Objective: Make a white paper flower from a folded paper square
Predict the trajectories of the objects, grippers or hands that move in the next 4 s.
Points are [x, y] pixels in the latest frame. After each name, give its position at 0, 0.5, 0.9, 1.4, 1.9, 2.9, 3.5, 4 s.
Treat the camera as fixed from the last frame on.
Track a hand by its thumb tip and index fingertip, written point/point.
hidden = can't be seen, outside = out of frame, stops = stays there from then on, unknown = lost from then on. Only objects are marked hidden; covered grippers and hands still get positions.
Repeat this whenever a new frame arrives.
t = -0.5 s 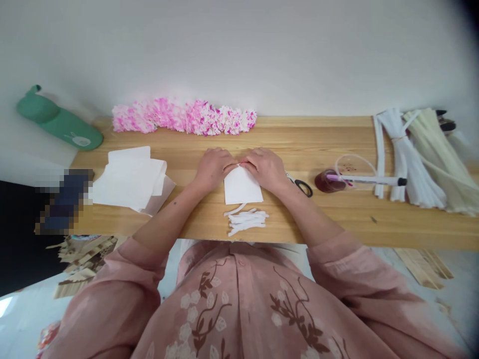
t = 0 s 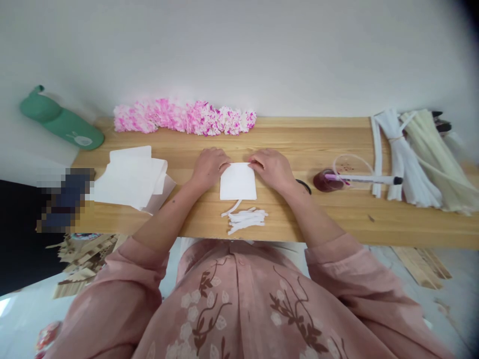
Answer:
left hand: [230, 163]/[231, 166] [225, 165]/[223, 168] [223, 167]/[221, 172] [223, 168]/[222, 172] [222, 168]/[220, 174] [223, 168]/[221, 172] [230, 175]/[225, 169] [226, 170]/[225, 174]

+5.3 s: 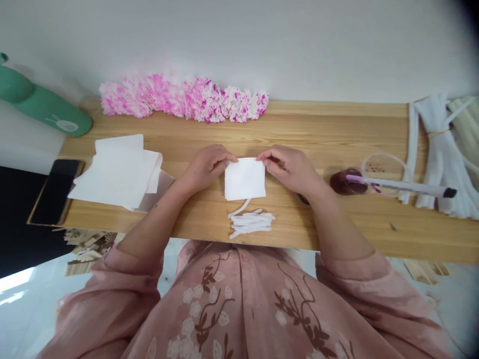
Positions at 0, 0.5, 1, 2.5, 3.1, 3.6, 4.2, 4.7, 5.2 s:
white paper square: [245, 178] [245, 181] [242, 181] [250, 171] [251, 146] [245, 156] [249, 156] [248, 174] [244, 175]
left hand: [231, 159]/[236, 164] [230, 160]/[237, 162] [242, 169]/[240, 164] [244, 164]/[243, 159] [242, 154]/[237, 156] [235, 169]/[234, 171] [232, 165]/[234, 167] [233, 159]/[231, 163] [231, 159]/[230, 164]
right hand: [266, 162]/[258, 163] [257, 164]/[253, 163] [256, 165]/[254, 167] [261, 159]/[259, 158] [265, 154]/[259, 156] [261, 170]/[257, 171] [269, 167]/[262, 166] [268, 160]/[264, 159] [264, 163]/[260, 164]

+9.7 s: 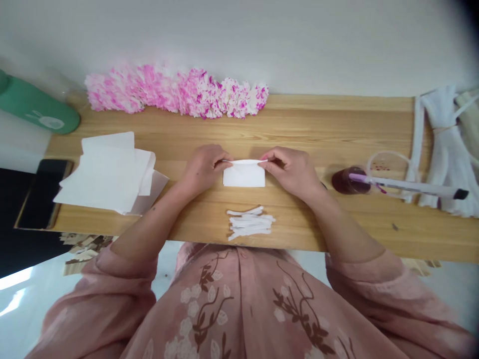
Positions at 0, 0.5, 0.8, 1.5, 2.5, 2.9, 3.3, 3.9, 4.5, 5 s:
left hand: [231, 162]/[231, 166] [236, 164]/[233, 168] [239, 168]/[235, 171] [237, 164]/[235, 163] [225, 166]/[226, 168] [227, 167]/[224, 171] stops
right hand: [261, 163]/[260, 163] [253, 170]/[253, 163] [252, 170]/[251, 166] [260, 163]/[256, 163] [261, 169]/[259, 170] [261, 171]/[259, 172] [260, 171]/[259, 174] [261, 170]/[262, 172] [267, 167]/[261, 165] [267, 167]/[268, 166]

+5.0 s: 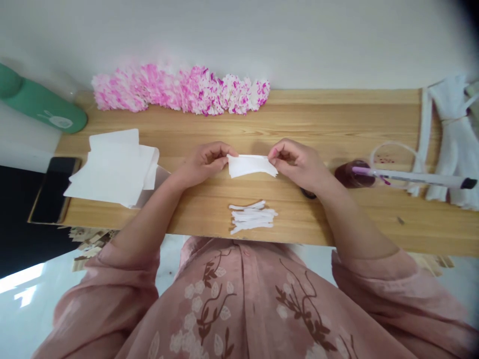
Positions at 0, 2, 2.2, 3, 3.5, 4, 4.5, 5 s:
white paper square: [251, 166] [251, 153] [251, 155] [249, 150] [249, 151] [246, 159] [246, 160] [243, 174]
left hand: [231, 162]/[234, 158] [234, 163]/[222, 159] [233, 163]/[223, 159] [235, 164]/[224, 166] [233, 161]/[228, 160] [231, 164]/[224, 170] [216, 158]/[228, 149] [236, 166]/[239, 158]

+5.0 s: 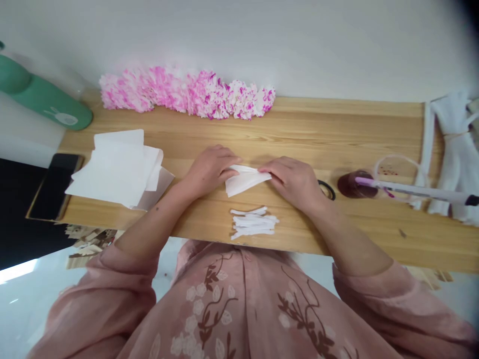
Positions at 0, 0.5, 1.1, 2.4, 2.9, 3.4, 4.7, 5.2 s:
left hand: [239, 171]/[243, 163] [240, 176]/[240, 173] [240, 174]/[240, 174] [230, 171]/[229, 173] [232, 175]/[226, 177] [230, 176]/[228, 177] [229, 175]/[228, 177] [230, 173]/[233, 177]
right hand: [269, 171]/[258, 173] [267, 175]/[258, 175] [259, 175]/[252, 171] [260, 176]/[259, 175] [261, 176]/[261, 177] [262, 179]/[262, 182] [266, 175]/[260, 172] [269, 176]/[259, 178]

